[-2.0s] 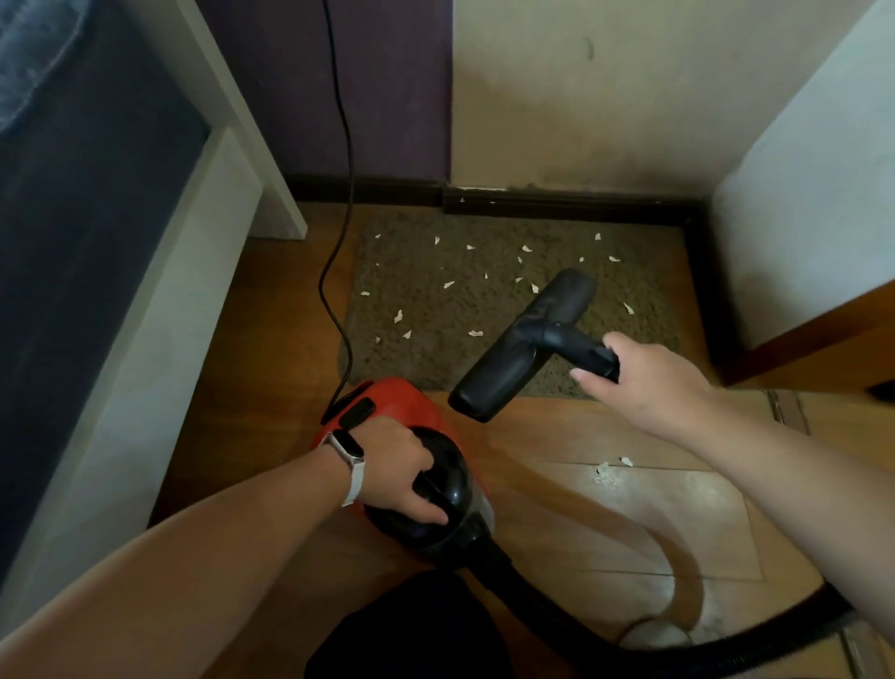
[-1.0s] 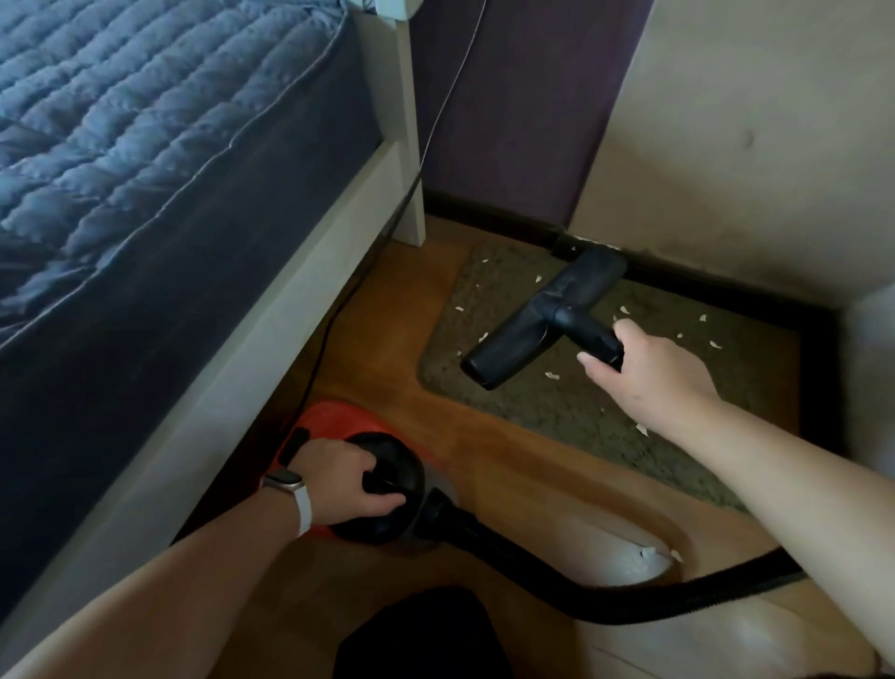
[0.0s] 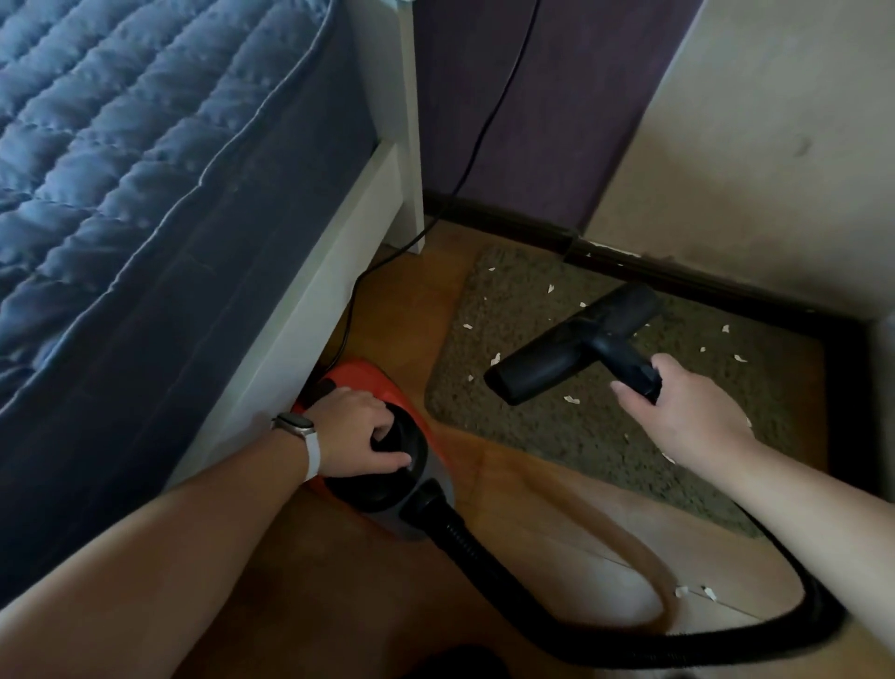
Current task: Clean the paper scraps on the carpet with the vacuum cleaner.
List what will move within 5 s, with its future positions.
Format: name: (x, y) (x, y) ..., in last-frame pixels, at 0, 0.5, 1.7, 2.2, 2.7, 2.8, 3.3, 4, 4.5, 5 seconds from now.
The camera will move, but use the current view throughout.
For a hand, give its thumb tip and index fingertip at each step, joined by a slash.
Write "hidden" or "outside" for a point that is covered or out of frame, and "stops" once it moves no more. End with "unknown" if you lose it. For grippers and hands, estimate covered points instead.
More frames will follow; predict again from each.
red and black vacuum cleaner body: (372, 451) (330, 464) stops
black vacuum floor nozzle with hose: (585, 337) (644, 315) (791, 386) (797, 417) (776, 397) (781, 381) (773, 332) (764, 345) (751, 376) (770, 339)
left hand: (408, 454)/(369, 440) (665, 443)/(652, 427) (744, 544)/(755, 508) (772, 528)/(768, 530) (768, 507)/(766, 494) (766, 484)/(767, 478) (771, 422)/(765, 428) (764, 438)/(759, 442) (754, 486)/(750, 484) (770, 432)/(764, 434)
right hand: (613, 381)/(643, 393) (665, 355)/(690, 359) (754, 424)/(771, 425) (767, 441)/(775, 448) (750, 423)/(759, 427) (756, 405)/(763, 408) (749, 350)/(754, 349) (740, 367)/(747, 367) (733, 405)/(742, 403) (745, 360)/(751, 359)

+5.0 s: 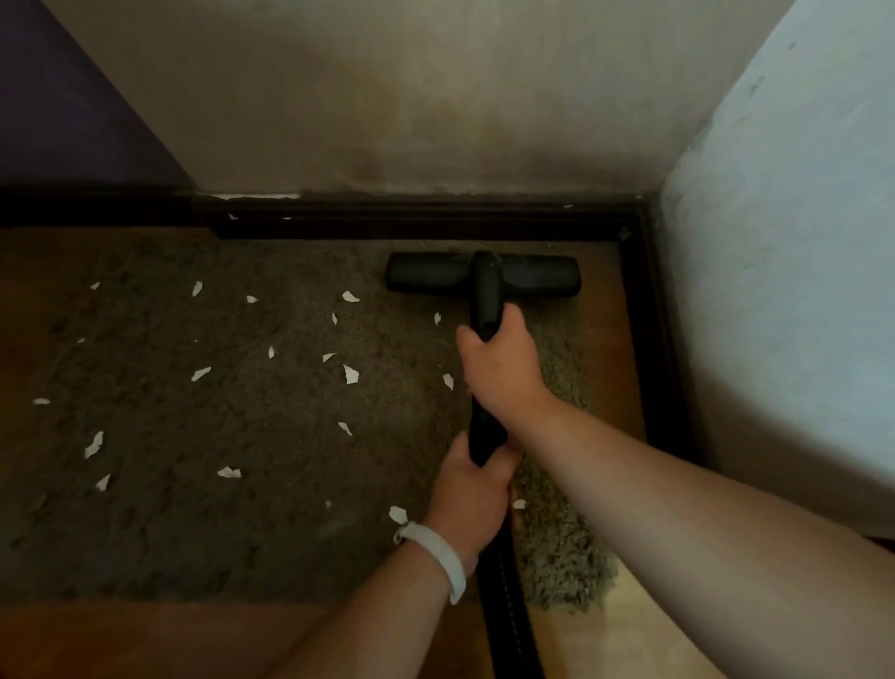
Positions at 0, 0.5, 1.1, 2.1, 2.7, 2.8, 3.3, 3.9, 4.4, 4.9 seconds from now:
black vacuum floor nozzle with hose: (485, 277) (479, 257) (475, 302) (474, 268) (464, 312) (461, 321) (457, 337) (466, 261) (472, 276) (467, 332)
left hand: (518, 435)/(517, 438) (513, 397)/(513, 404) (507, 464)/(509, 473) (511, 404)/(508, 413) (495, 474)/(495, 479) (494, 490)/(491, 491) (496, 559)/(474, 491) (503, 486)/(478, 412) (493, 501)/(475, 429) (511, 598)/(480, 505)
right hand: (462, 322)/(477, 315) (459, 303)/(477, 296) (452, 355)/(470, 352) (453, 309)/(470, 305) (441, 365)/(458, 363) (437, 374)/(456, 371) (439, 391)/(452, 394) (455, 301)/(471, 296) (457, 322)/(471, 320) (458, 389)/(468, 386)

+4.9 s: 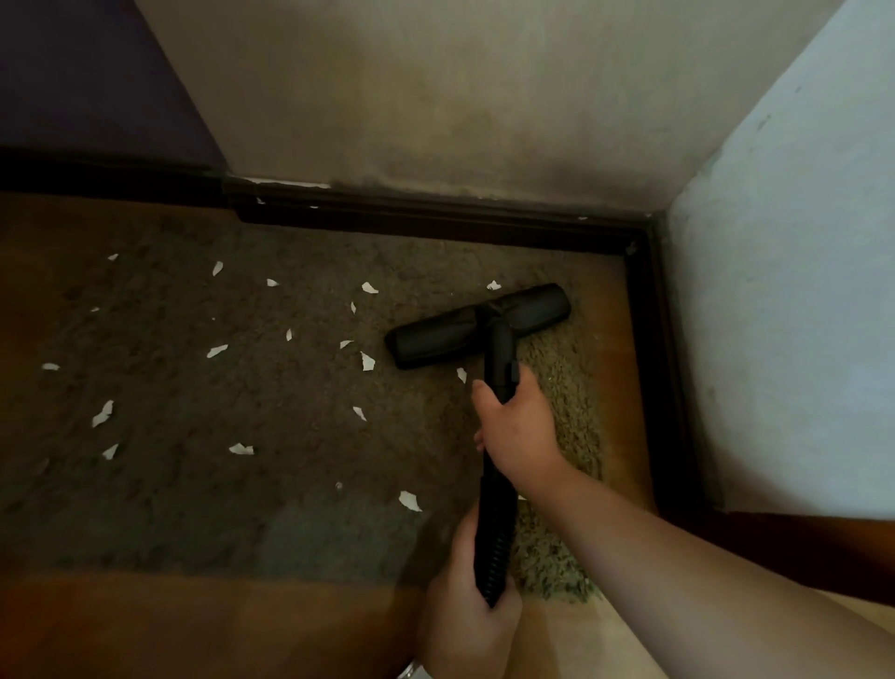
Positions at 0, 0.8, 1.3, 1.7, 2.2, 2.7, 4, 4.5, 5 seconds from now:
black vacuum floor nozzle with hose: (489, 325) (479, 271) (492, 288) (478, 283) (478, 289) (444, 317) (303, 291) (329, 314) (372, 360)
left hand: (519, 581)/(495, 490) (532, 486)/(519, 414) (558, 513)/(542, 437) (544, 502)/(527, 433) (535, 512)/(519, 441) (522, 556)/(499, 478) (427, 474)/(395, 422) (459, 518)/(436, 457) (511, 593)/(481, 523)
right hand: (476, 379)/(487, 377) (477, 309)/(485, 306) (494, 335)/(503, 331) (480, 330)/(488, 327) (476, 335)/(483, 333) (452, 372)/(458, 365) (319, 327)/(327, 321) (353, 362)/(359, 353) (399, 413)/(404, 400)

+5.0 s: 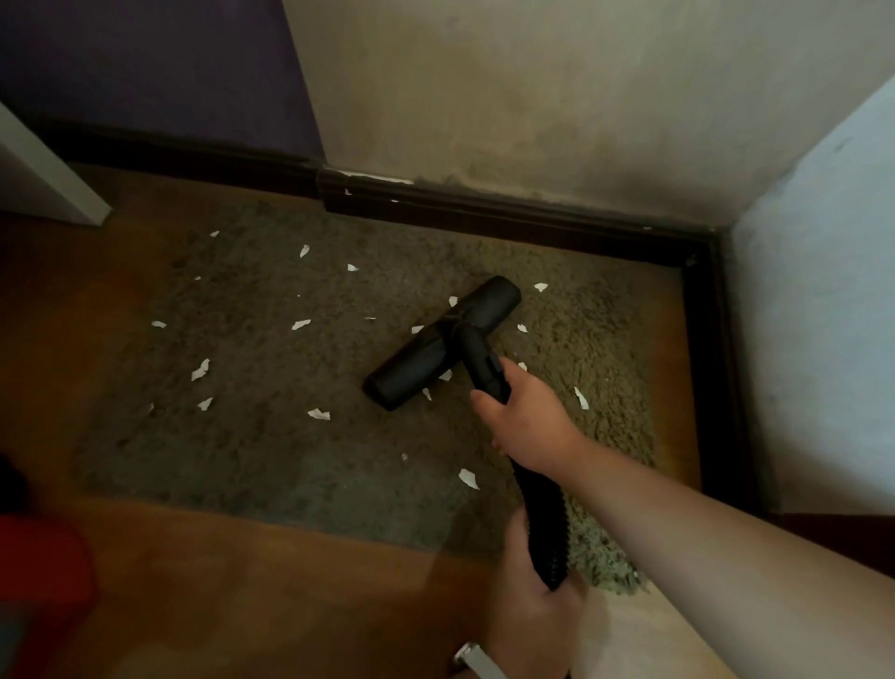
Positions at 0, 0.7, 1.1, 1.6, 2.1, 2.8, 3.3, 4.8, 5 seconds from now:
black vacuum floor nozzle with hose: (452, 339) (389, 333) (427, 348) (407, 310) (396, 302) (353, 289) (401, 307) (481, 287) (504, 283)
left hand: (572, 563)/(544, 498) (537, 531)/(507, 466) (563, 564)/(522, 489) (528, 516)/(502, 447) (457, 539)/(468, 455) (385, 506)/(413, 452) (511, 507)/(497, 504) (560, 553)/(557, 460) (532, 531)/(560, 467)
right hand: (472, 390)/(477, 379) (413, 377)/(418, 365) (450, 400)/(456, 389) (421, 358)/(427, 351) (403, 349)/(413, 349) (368, 322)/(386, 334) (419, 356)/(438, 362) (491, 340)/(507, 342) (513, 340)/(527, 349)

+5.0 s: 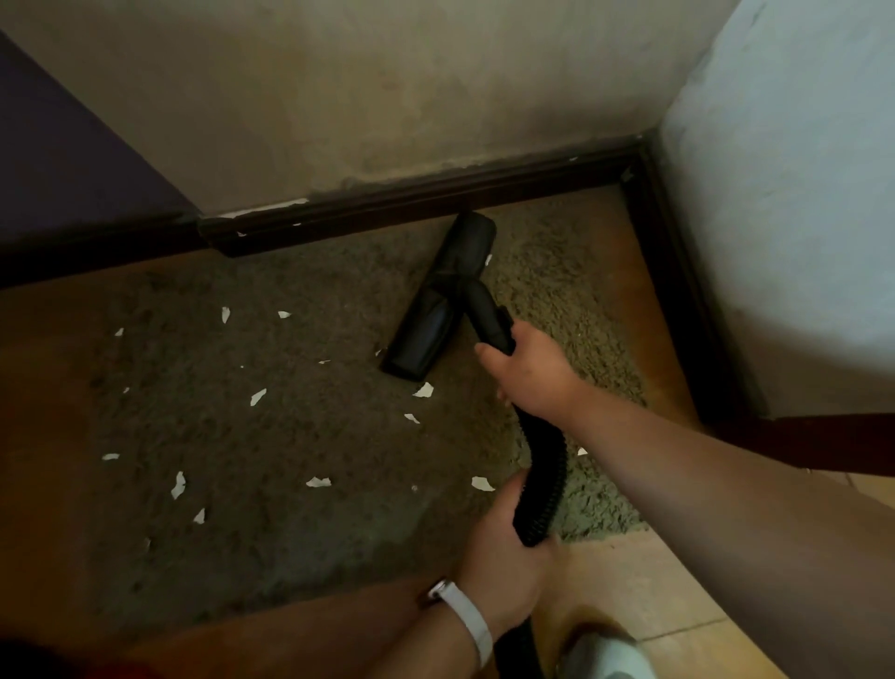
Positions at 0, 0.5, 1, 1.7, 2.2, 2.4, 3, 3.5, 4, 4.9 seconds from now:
black vacuum floor nozzle with hose: (446, 293) (465, 280) (503, 288) (456, 310) (546, 327) (535, 315) (512, 302) (551, 274) (530, 348) (601, 390)
left hand: (556, 529)/(562, 472) (557, 527)/(564, 453) (551, 539)/(561, 478) (517, 554)/(530, 500) (555, 589)/(558, 549) (541, 589)/(545, 550) (537, 586)/(559, 522) (531, 607)/(562, 526) (544, 608)/(574, 552) (638, 660)/(606, 622)
right hand: (476, 345)/(493, 348) (486, 332)/(502, 336) (523, 343)/(537, 351) (482, 365)/(498, 372) (553, 402)/(568, 403) (537, 400)/(555, 402) (537, 410)/(552, 395) (593, 384)/(602, 356) (586, 443)/(595, 428) (655, 482)/(670, 478)

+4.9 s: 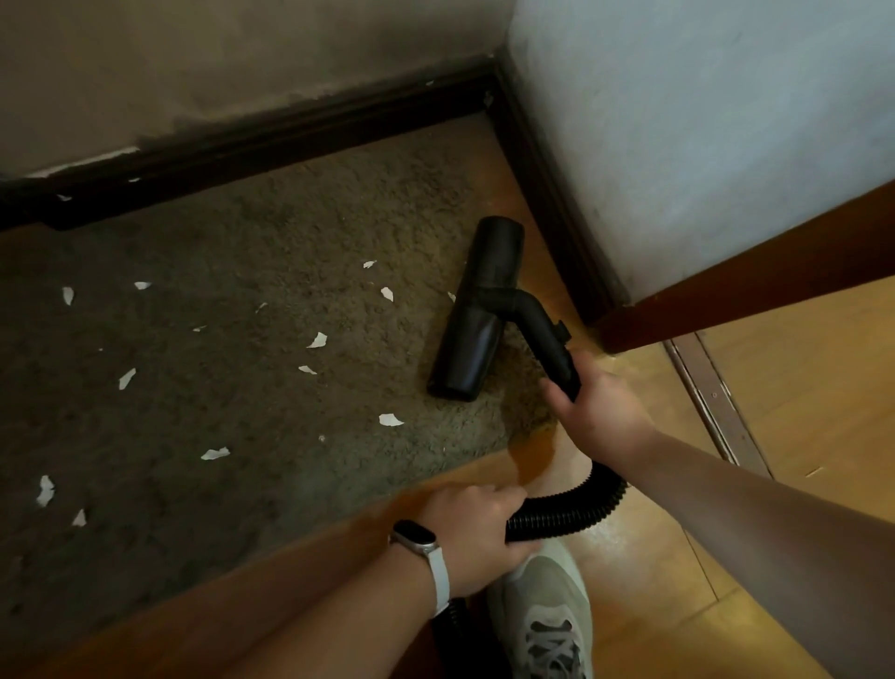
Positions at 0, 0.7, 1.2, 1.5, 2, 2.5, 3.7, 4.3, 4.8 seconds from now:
black vacuum floor nozzle with hose: (484, 305) (362, 287) (407, 286) (342, 302) (439, 291) (361, 239) (479, 320) (468, 375) (478, 357)
left hand: (541, 536)/(515, 514) (461, 486)/(444, 465) (485, 507)/(464, 484) (461, 502)/(445, 479) (507, 518)/(490, 494) (463, 458)/(446, 443) (529, 542)/(524, 516) (554, 558)/(545, 545) (558, 552)/(553, 540)
right hand: (543, 381)/(556, 375) (436, 340)/(450, 327) (476, 353)/(492, 348) (424, 356)/(440, 346) (506, 362)/(520, 363) (433, 293)/(449, 288) (550, 394)/(565, 393) (558, 434)/(565, 420) (562, 418)/(570, 407)

